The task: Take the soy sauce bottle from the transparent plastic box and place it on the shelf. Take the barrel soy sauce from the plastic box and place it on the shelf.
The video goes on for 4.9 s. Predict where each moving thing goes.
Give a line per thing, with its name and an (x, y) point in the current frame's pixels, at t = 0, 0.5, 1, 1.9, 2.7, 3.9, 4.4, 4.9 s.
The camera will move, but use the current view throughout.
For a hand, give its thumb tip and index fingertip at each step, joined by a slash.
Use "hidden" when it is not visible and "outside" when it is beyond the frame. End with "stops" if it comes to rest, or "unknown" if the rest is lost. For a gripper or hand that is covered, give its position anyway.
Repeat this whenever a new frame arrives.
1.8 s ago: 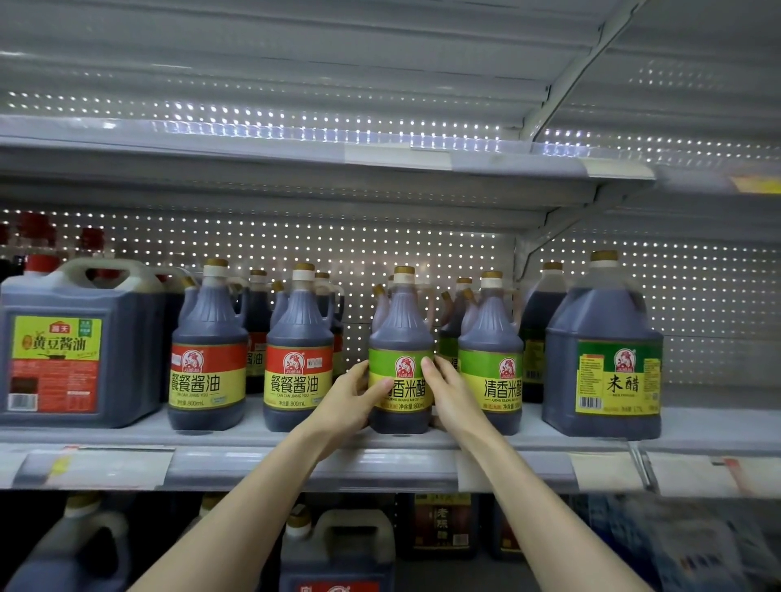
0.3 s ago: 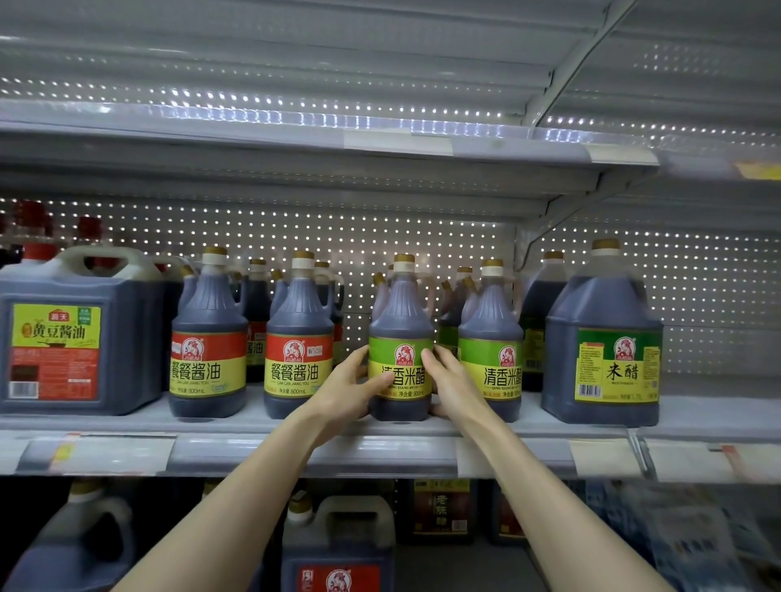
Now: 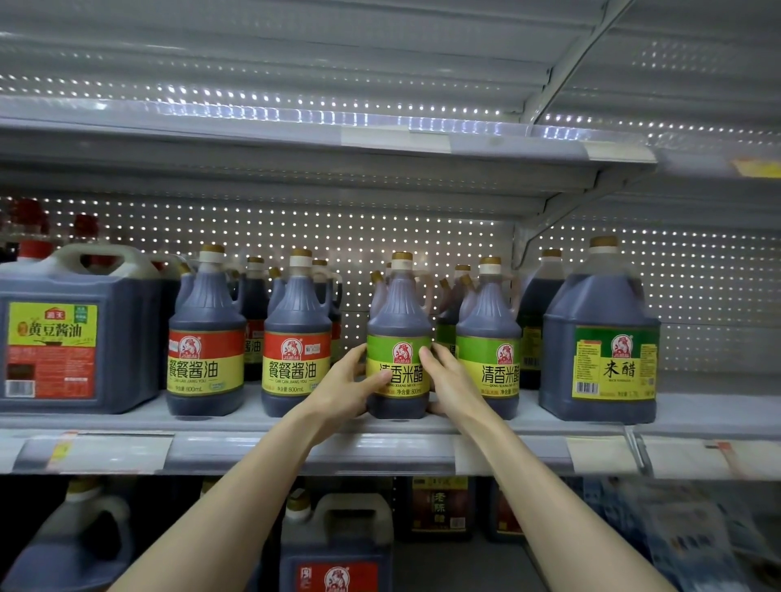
left hand: (391, 370)/(382, 344) (389, 369)/(380, 343) (384, 358)/(366, 337) (424, 486)/(392, 416) outside outside outside outside
right hand: (421, 343)/(415, 334) (419, 343)/(415, 334) (426, 340)/(432, 330) (490, 445)/(484, 422) outside outside outside outside

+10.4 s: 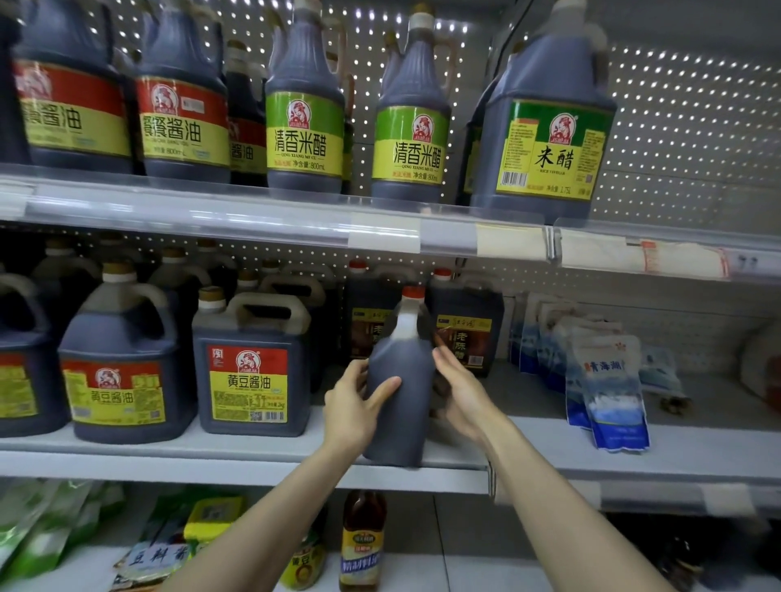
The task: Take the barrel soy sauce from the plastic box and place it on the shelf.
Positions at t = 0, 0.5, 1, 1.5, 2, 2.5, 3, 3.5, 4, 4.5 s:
dark jug with red cap and handle: (399, 388) (409, 388) (420, 382) (419, 380) (421, 373) (414, 370) (412, 370) (407, 369) (395, 360) (385, 348)
left hand: (397, 377)/(382, 368) (394, 383)/(380, 353) (384, 365)/(390, 362) (378, 357)/(375, 343) (395, 347)/(379, 329) (394, 357)/(370, 350) (389, 371)/(370, 351) (384, 371)/(363, 345) (365, 356)/(342, 334) (355, 340)/(336, 325)
right hand: (428, 353)/(427, 337) (432, 366)/(438, 340) (423, 353)/(462, 334) (415, 358)/(462, 334) (437, 354)/(474, 335) (451, 344)/(462, 344) (445, 354)/(461, 351) (445, 353)/(464, 357) (432, 345)/(449, 345) (421, 334)/(434, 335)

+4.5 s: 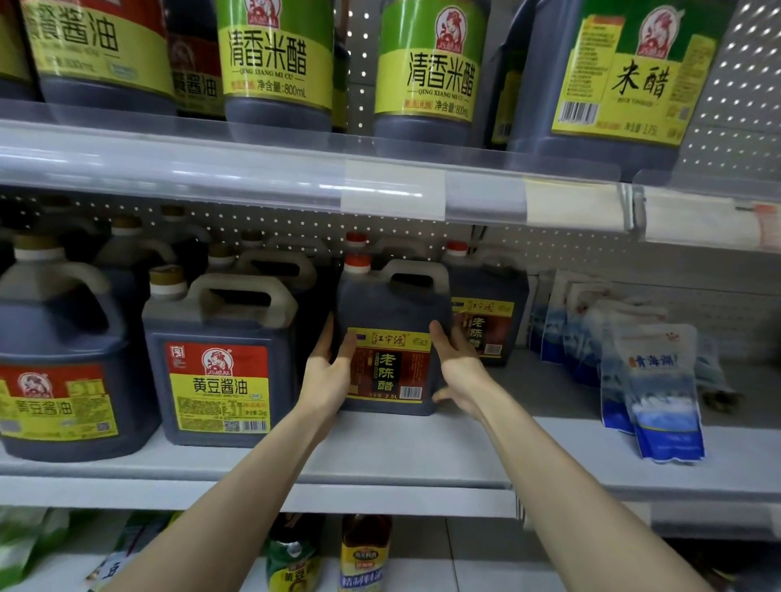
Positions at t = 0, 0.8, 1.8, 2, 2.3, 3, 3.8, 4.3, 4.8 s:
dark jug with red cap and handle: (390, 339) (383, 325) stops
left hand: (353, 328)/(330, 308) (347, 314)/(328, 298) (351, 331)/(340, 307) (338, 344)/(323, 318) (321, 440)/(309, 393) outside outside outside outside
right hand: (434, 320)/(448, 319) (423, 307)/(431, 303) (417, 324)/(436, 306) (414, 336)/(438, 315) (398, 416)/(422, 388) outside outside outside outside

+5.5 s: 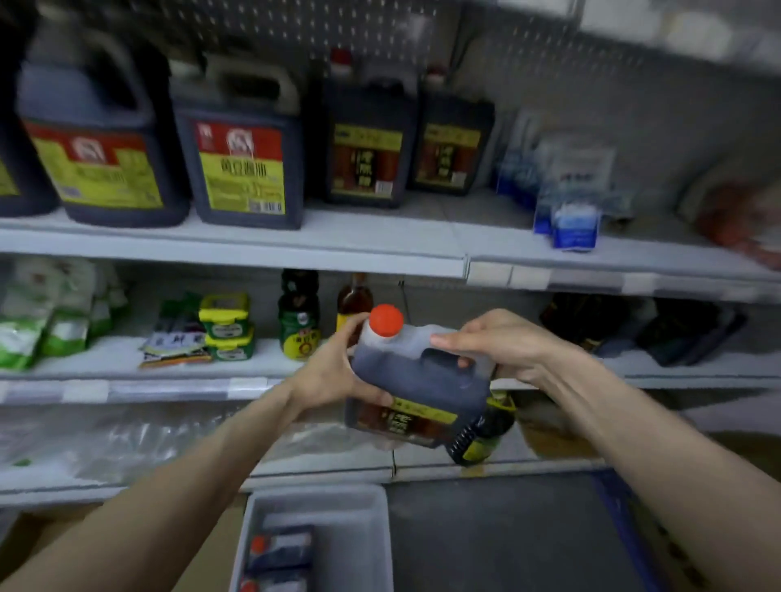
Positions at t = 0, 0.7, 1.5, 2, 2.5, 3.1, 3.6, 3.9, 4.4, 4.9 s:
dark jug with red cap and handle: (417, 385) (526, 163) (515, 139) (502, 142) (495, 148) (489, 143) (483, 138) (479, 133) stops
left hand: (383, 406)/(376, 326) (488, 186)/(463, 92) (494, 153)/(471, 133) (491, 129)/(453, 107) (470, 155)/(453, 128) (462, 149)/(440, 110) (457, 142)/(436, 96) (455, 137)/(432, 92) stops
right hand: (423, 339)/(456, 358) (545, 73)/(589, 99) (523, 75)/(536, 71) (527, 83)/(542, 49) (517, 129)/(523, 127) (514, 128)/(538, 105) (505, 121)/(528, 101) (501, 119)/(522, 96) (498, 115)/(515, 92) (497, 115)/(511, 93)

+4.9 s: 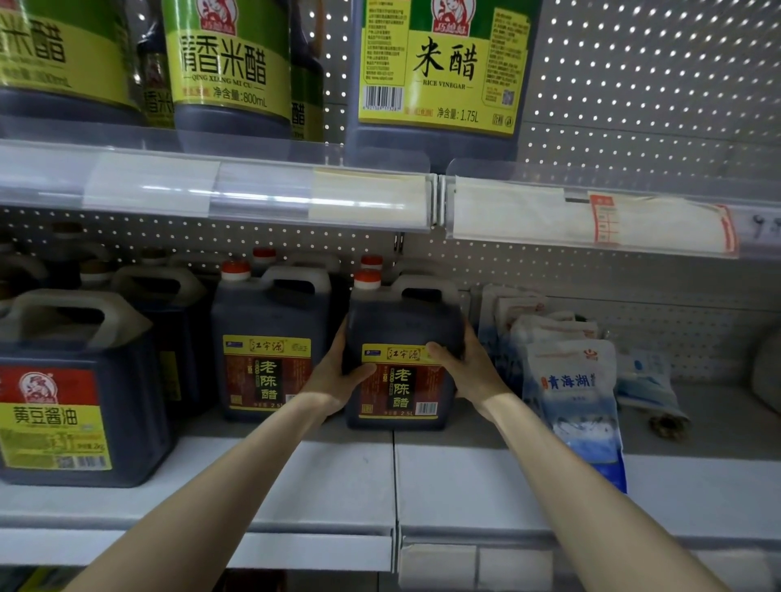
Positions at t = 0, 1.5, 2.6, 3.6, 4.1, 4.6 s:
left hand: (373, 361)/(346, 312) (356, 362)/(333, 321) outside outside outside outside
right hand: (425, 340)/(446, 309) (432, 351)/(452, 322) outside outside outside outside

